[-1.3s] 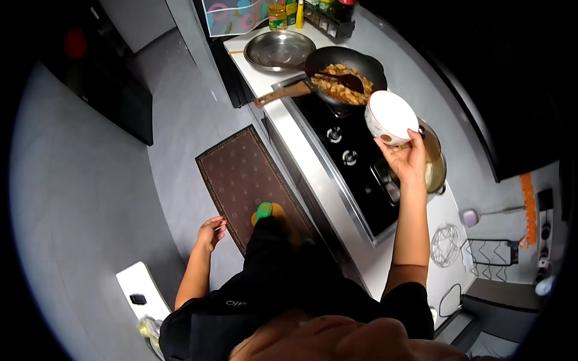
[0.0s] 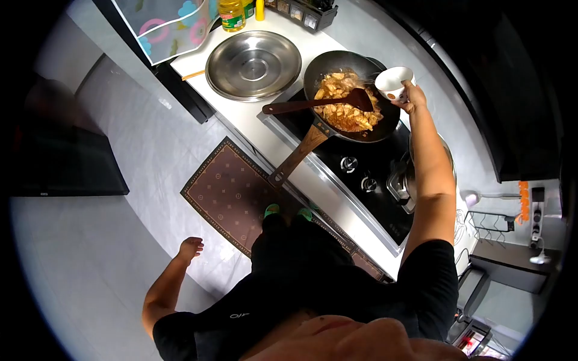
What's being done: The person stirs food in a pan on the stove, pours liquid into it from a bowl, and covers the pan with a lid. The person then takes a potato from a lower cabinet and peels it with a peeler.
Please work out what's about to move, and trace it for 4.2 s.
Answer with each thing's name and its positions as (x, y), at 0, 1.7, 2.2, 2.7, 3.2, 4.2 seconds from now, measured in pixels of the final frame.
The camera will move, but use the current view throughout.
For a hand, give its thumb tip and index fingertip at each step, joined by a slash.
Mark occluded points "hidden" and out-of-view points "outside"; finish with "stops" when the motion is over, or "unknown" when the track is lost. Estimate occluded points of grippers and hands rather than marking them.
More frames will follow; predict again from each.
small white bowl: (395, 84) (401, 359) outside (415, 358) (415, 353) (414, 350)
left hand: (199, 241)/(202, 240) (342, 274)/(341, 273) (434, 335)/(434, 335) (435, 356)/(436, 355) stops
right hand: (401, 81)/(406, 83) outside outside outside/(410, 359) (412, 357)/(412, 355) (410, 355)/(410, 352)

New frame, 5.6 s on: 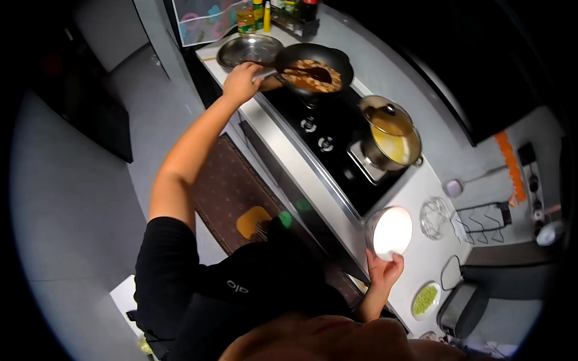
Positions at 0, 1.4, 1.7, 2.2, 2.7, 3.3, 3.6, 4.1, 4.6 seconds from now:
small white bowl: (389, 233) (326, 64) (320, 50) (330, 44) (335, 75) (361, 253) (367, 308) (387, 258) (391, 248)
dark wooden spatula: (294, 72) (247, 27) (246, 25) (267, 22) (289, 44) (301, 54) (298, 58) (293, 67) (288, 56)
left hand: (260, 79)/(260, 69) (227, 27)/(228, 24) (228, 22)/(229, 20) (253, 19)/(253, 17) (274, 36)/(275, 35) (284, 48)/(279, 44) (285, 50)/(279, 44) (279, 57)/(271, 62) (269, 65)/(273, 67)
right hand: (396, 257)/(393, 237) (326, 60)/(345, 65) (316, 54)/(332, 43) (329, 45)/(345, 47) (331, 77)/(342, 88) (354, 275)/(365, 266) (357, 323)/(359, 313) (381, 268)/(381, 264) (365, 182)/(371, 181)

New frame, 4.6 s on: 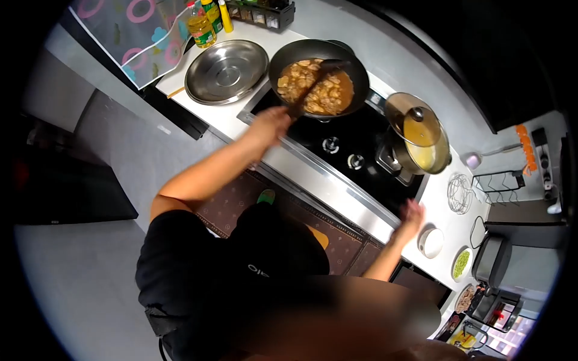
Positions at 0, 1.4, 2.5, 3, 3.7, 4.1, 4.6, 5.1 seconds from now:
dark wooden spatula: (307, 92) (297, 100) (316, 98) (321, 107) (316, 127) (318, 142) stops
steel pan lid: (227, 71) (242, 59) (249, 51) (240, 40) (309, 56) (322, 75) stops
left hand: (288, 115)/(289, 111) (225, 70)/(228, 69) (248, 57)/(243, 47) (231, 50)/(230, 46) (313, 32)/(313, 26) (330, 56)/(329, 48) (339, 49)/(327, 51) (334, 54)/(327, 44)
right hand: (416, 215)/(419, 209) (316, 123)/(319, 123) (324, 116)/(318, 122) (330, 130)/(322, 133) (318, 136)/(312, 137) (339, 162)/(325, 162) (344, 225)/(337, 222) (339, 227)/(333, 225)

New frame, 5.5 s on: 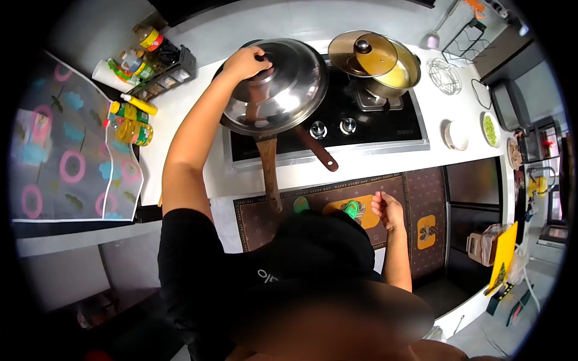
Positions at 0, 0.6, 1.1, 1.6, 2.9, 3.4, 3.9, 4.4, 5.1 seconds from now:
patterned glass cabinet door: hidden hidden (215, 209) (194, 209) (179, 227) stops
potato: hidden hidden hidden hidden hidden hidden (222, 137) (213, 179) (205, 197)
left hand: (268, 64)/(259, 54) (204, 64)/(199, 73) (198, 223)/(198, 220) (197, 199)/(215, 187) (211, 211)/(209, 209) (219, 196)/(218, 194) (221, 193)/(221, 191) (215, 193)/(205, 188) (210, 198)/(204, 194)
right hand: (383, 193)/(377, 194) (365, 182)/(358, 185) (315, 222)/(314, 223) (281, 245)/(283, 245) (200, 167)/(197, 161) (222, 146)/(222, 141) (220, 139)/(223, 135) (209, 178)/(214, 173) (222, 139)/(221, 132)

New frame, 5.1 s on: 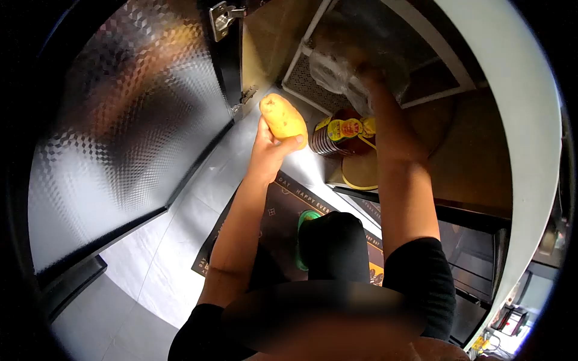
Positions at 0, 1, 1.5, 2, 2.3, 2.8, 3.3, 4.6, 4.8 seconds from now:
potato: (284, 120) (261, 120) (261, 119) (280, 126) (303, 138) (313, 136) (342, 127) (301, 114) (286, 170)
left hand: (300, 139)/(283, 111) (280, 134)/(262, 110) (278, 132)/(262, 109) (291, 141)/(281, 116) (302, 151)/(310, 124) (316, 150)/(311, 125) (347, 140)/(332, 113) (290, 100)/(312, 101) (273, 154)/(292, 149)
right hand: (357, 66)/(365, 58) (366, 41)/(372, 38) (378, 32)/(378, 36) (380, 63)/(377, 65) (375, 58)/(376, 59) (354, 41)/(358, 38) (364, 45)/(368, 42) (362, 109)/(342, 116) (383, 61)/(372, 61)

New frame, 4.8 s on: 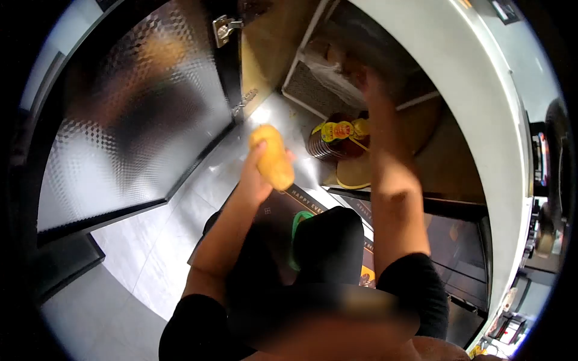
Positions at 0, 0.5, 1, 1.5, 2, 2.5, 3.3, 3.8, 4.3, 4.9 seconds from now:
patterned glass cabinet door: (140, 122) (140, 122) (140, 122) (140, 122) (140, 122) (140, 122) (140, 122) (140, 122) (157, 151) (444, 281)
potato: (272, 158) (260, 173) (288, 157) (268, 166) (261, 164) (257, 165) (247, 160) (98, 253) (72, 329) outside
small white garlic piece: hidden hidden (367, 75) (362, 75) (359, 75) (369, 76) (365, 70) (404, 156) outside outside
left hand: (260, 142)/(279, 139) (258, 162)/(268, 161) (290, 148)/(291, 137) (269, 156)/(268, 148) (260, 155)/(260, 146) (257, 156)/(256, 147) (248, 151)/(245, 142) (125, 264)/(80, 188) (83, 334)/(69, 289) outside
right hand: (370, 62)/(360, 63) (358, 64)/(355, 69) (368, 67)/(366, 71) (356, 72)/(360, 73) (356, 74)/(363, 71) (372, 69)/(368, 69) (363, 69)/(364, 67) (360, 90)/(366, 91) outside outside

